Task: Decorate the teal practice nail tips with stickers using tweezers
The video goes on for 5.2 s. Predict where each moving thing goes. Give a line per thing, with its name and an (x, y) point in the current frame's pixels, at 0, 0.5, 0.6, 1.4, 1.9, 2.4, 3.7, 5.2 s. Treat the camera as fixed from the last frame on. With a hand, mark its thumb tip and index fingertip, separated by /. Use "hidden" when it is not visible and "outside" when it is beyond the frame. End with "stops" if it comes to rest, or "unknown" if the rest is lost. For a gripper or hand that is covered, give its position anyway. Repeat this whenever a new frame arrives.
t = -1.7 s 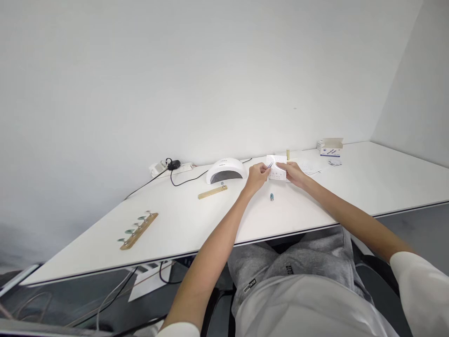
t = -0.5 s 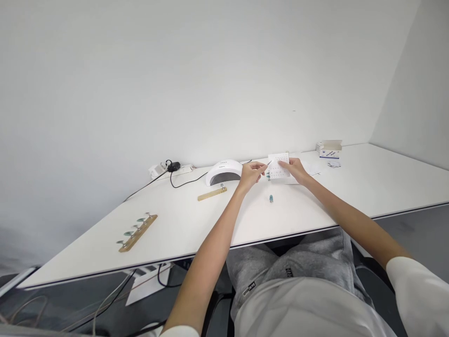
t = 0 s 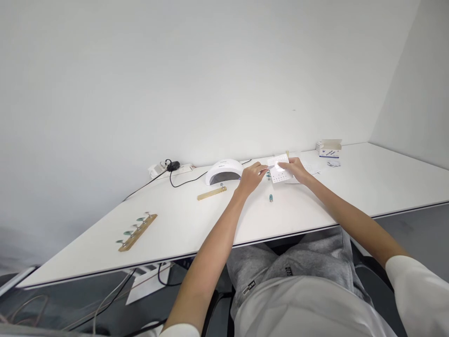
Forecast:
teal nail tip on small stand: (271, 198) (271, 198) (271, 198) (271, 198) (271, 198) (269, 196) (276, 169) (276, 170)
white nail sticker sheet: (279, 168) (279, 169) (279, 169) (298, 173) (302, 169) (302, 169) hidden hidden
right hand: (277, 164)/(280, 166) (277, 165)/(280, 167) (276, 164)/(280, 167) (297, 168)/(300, 162) (278, 198)/(272, 194) (271, 201)/(269, 198) (279, 170)/(278, 170) (278, 171)/(278, 171)

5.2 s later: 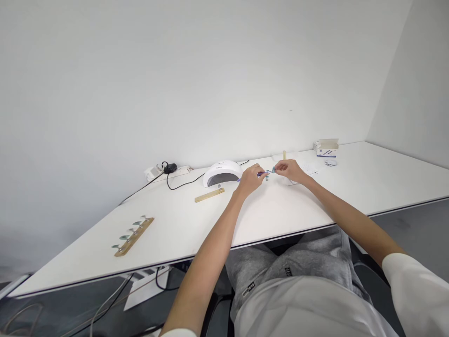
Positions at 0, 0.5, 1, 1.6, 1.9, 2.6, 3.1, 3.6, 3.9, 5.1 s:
purple tweezers: (260, 174) (260, 173) (260, 173) (260, 173) (260, 174) (261, 171) (252, 162) (255, 164) stops
left hand: (267, 172)/(265, 176) (267, 172)/(265, 176) (267, 173)/(265, 176) (267, 172)/(265, 176) (267, 173)/(265, 177) (268, 170)/(268, 172) (252, 154)/(251, 156) (262, 158)/(256, 161) (261, 158)/(256, 161) (266, 161)/(260, 163)

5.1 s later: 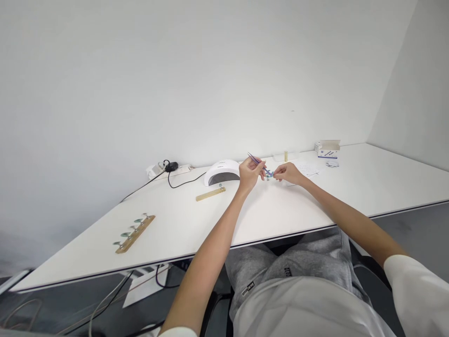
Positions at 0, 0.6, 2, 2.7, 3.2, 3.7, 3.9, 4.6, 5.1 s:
teal nail tip on small stand: (272, 174) (272, 175) (267, 194) (270, 192) stops
left hand: (267, 161)/(261, 163) (266, 161)/(262, 163) (254, 156)/(249, 160) stops
right hand: (274, 177)/(275, 177) (274, 177)/(275, 177) (268, 198)/(267, 196) (276, 198)/(270, 194) (274, 197)/(271, 194) (274, 197)/(272, 194) (278, 197)/(273, 193) (298, 168)/(303, 167) (303, 164)/(307, 161)

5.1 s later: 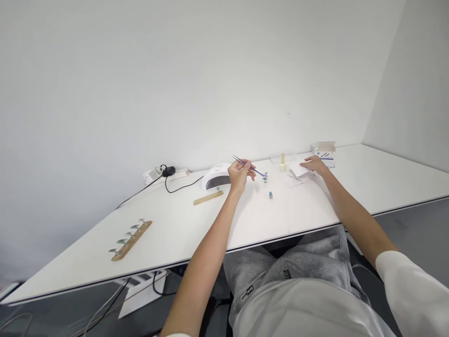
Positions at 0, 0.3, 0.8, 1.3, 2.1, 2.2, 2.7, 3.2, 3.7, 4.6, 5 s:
purple tweezers: (249, 167) (249, 167) (249, 167) (250, 167) (251, 170) (251, 174) (254, 166) (262, 174) stops
white nail sticker sheet: (293, 181) (293, 181) (290, 182) (282, 180) (282, 176) (280, 171) (271, 169) (268, 171) stops
left hand: (253, 160)/(248, 163) (253, 160)/(249, 162) (253, 160)/(249, 163) (254, 160)/(251, 162) (255, 160)/(255, 164) (256, 161)/(258, 166) (259, 167)/(259, 168) (266, 173)/(263, 175) stops
right hand: (300, 165)/(304, 162) (292, 177)/(293, 165) (279, 188)/(279, 177) (279, 186)/(284, 177) (281, 181)/(280, 171) (281, 172)/(279, 170) (273, 166)/(271, 165) (269, 170)/(270, 171) stops

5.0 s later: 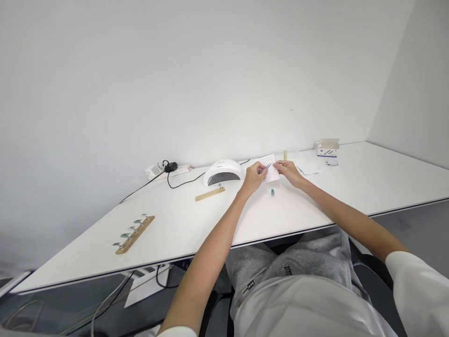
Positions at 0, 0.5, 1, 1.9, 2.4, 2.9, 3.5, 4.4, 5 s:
white nail sticker sheet: (269, 168) (269, 169) (270, 168) (269, 169) (271, 169) (271, 170) (271, 171) (280, 172) hidden
right hand: (272, 164)/(272, 168) (272, 164)/(272, 168) (272, 164)/(272, 168) (273, 164)/(271, 168) (275, 163)/(274, 166) (274, 164)/(273, 167) (273, 163)/(272, 167) (283, 166)/(283, 170) (283, 188)/(277, 183)

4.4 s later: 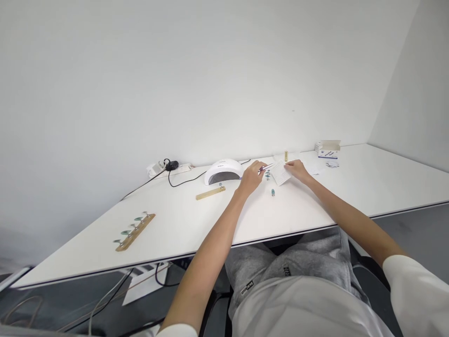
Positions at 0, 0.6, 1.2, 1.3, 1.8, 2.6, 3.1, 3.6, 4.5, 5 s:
teal nail tip on small stand: (273, 193) (273, 193) (273, 193) (272, 192) (275, 178) (280, 169) stops
left hand: (263, 170)/(268, 168) (264, 171)/(265, 170) (265, 171)/(263, 171) (266, 170)/(263, 171) (266, 170)/(264, 168) (270, 173)/(268, 174) stops
right hand: (283, 167)/(284, 170) (284, 189)/(277, 184) (274, 197)/(271, 195) (274, 197)/(272, 195) (277, 181)/(274, 179) (279, 173)/(280, 170) stops

